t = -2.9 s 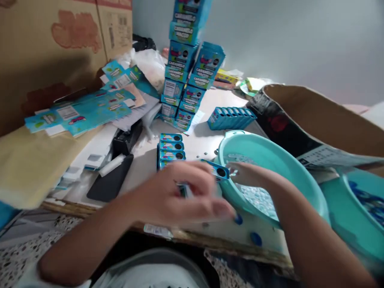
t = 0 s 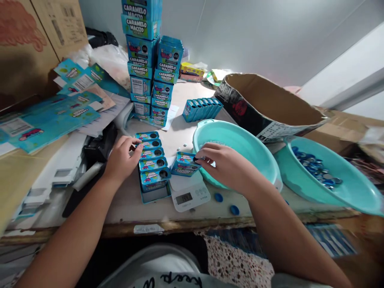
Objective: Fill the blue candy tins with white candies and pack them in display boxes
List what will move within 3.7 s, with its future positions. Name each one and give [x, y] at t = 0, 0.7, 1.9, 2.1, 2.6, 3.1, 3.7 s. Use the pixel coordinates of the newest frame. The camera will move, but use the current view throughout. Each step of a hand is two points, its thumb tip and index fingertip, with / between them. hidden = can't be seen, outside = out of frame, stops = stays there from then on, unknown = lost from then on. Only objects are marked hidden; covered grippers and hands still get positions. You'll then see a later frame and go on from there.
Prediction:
right hand: [198, 158]/[197, 164] [220, 166]/[216, 160] [202, 159]/[195, 156] [200, 158]/[193, 157] [201, 158]/[194, 162] [208, 155]/[199, 161] [216, 166]/[210, 164]

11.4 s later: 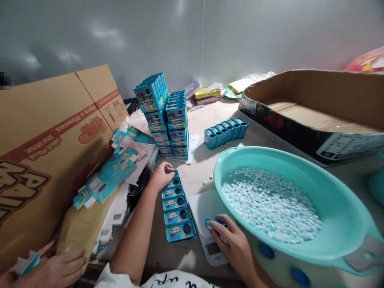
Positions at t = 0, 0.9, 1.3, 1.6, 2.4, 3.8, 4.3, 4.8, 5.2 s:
handful of blue lids: [215, 224] [210, 222] [202, 218] [200, 224] [207, 214] [204, 216] [209, 219] [212, 212] [210, 211]
left hand: [174, 174]/[174, 170] [181, 182]/[182, 182] [193, 212]/[199, 217] [190, 223]/[201, 227] [176, 182]/[172, 168] [203, 217]/[205, 202] [202, 217]/[209, 217] [202, 214]/[209, 209] [175, 190]/[176, 188]
right hand: [214, 225]/[207, 224] [206, 223]/[199, 221] [198, 221]/[193, 220] [200, 223]/[191, 220] [201, 213]/[196, 211] [204, 216]/[195, 205] [205, 216]/[198, 207] [204, 212]/[202, 208] [199, 206]/[202, 210]

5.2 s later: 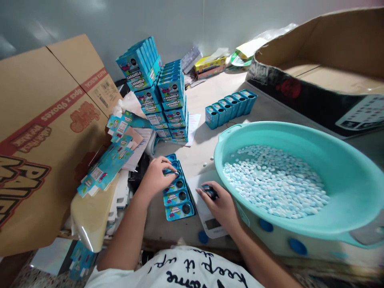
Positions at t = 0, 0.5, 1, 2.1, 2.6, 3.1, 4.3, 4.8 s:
handful of blue lids: [209, 191] [209, 192] [204, 200] [210, 199] [209, 198] [207, 199] [207, 203] [208, 202]
round blue lid: hidden hidden hidden hidden [178, 183] [187, 183] [180, 184] hidden
left hand: [173, 173]/[175, 171] [177, 175]/[175, 161] [195, 198]/[200, 188] [170, 188]/[182, 184] [177, 184]/[172, 158] [185, 184]/[175, 159] [203, 210]/[204, 202] [189, 197]/[190, 198]
right hand: [198, 187]/[202, 191] [198, 188]/[201, 190] [197, 198]/[195, 197] [199, 193]/[197, 188] [199, 192]/[197, 191] [198, 192]/[196, 195] [198, 199]/[197, 183] [195, 197]/[193, 189]

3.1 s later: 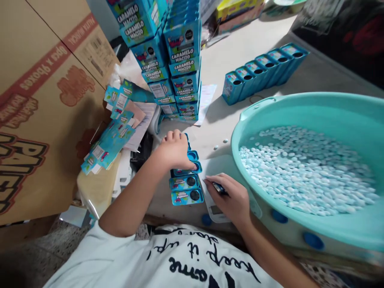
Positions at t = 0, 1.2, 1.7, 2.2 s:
round blue lid: [194, 167] [187, 169] hidden hidden
left hand: [193, 169]/[182, 140] [212, 199]/[214, 190] [197, 186]/[198, 186] [197, 185]/[200, 186]
right hand: [208, 180]/[205, 182] [207, 186]/[207, 170] [204, 185]/[202, 176] [205, 187]/[204, 190]

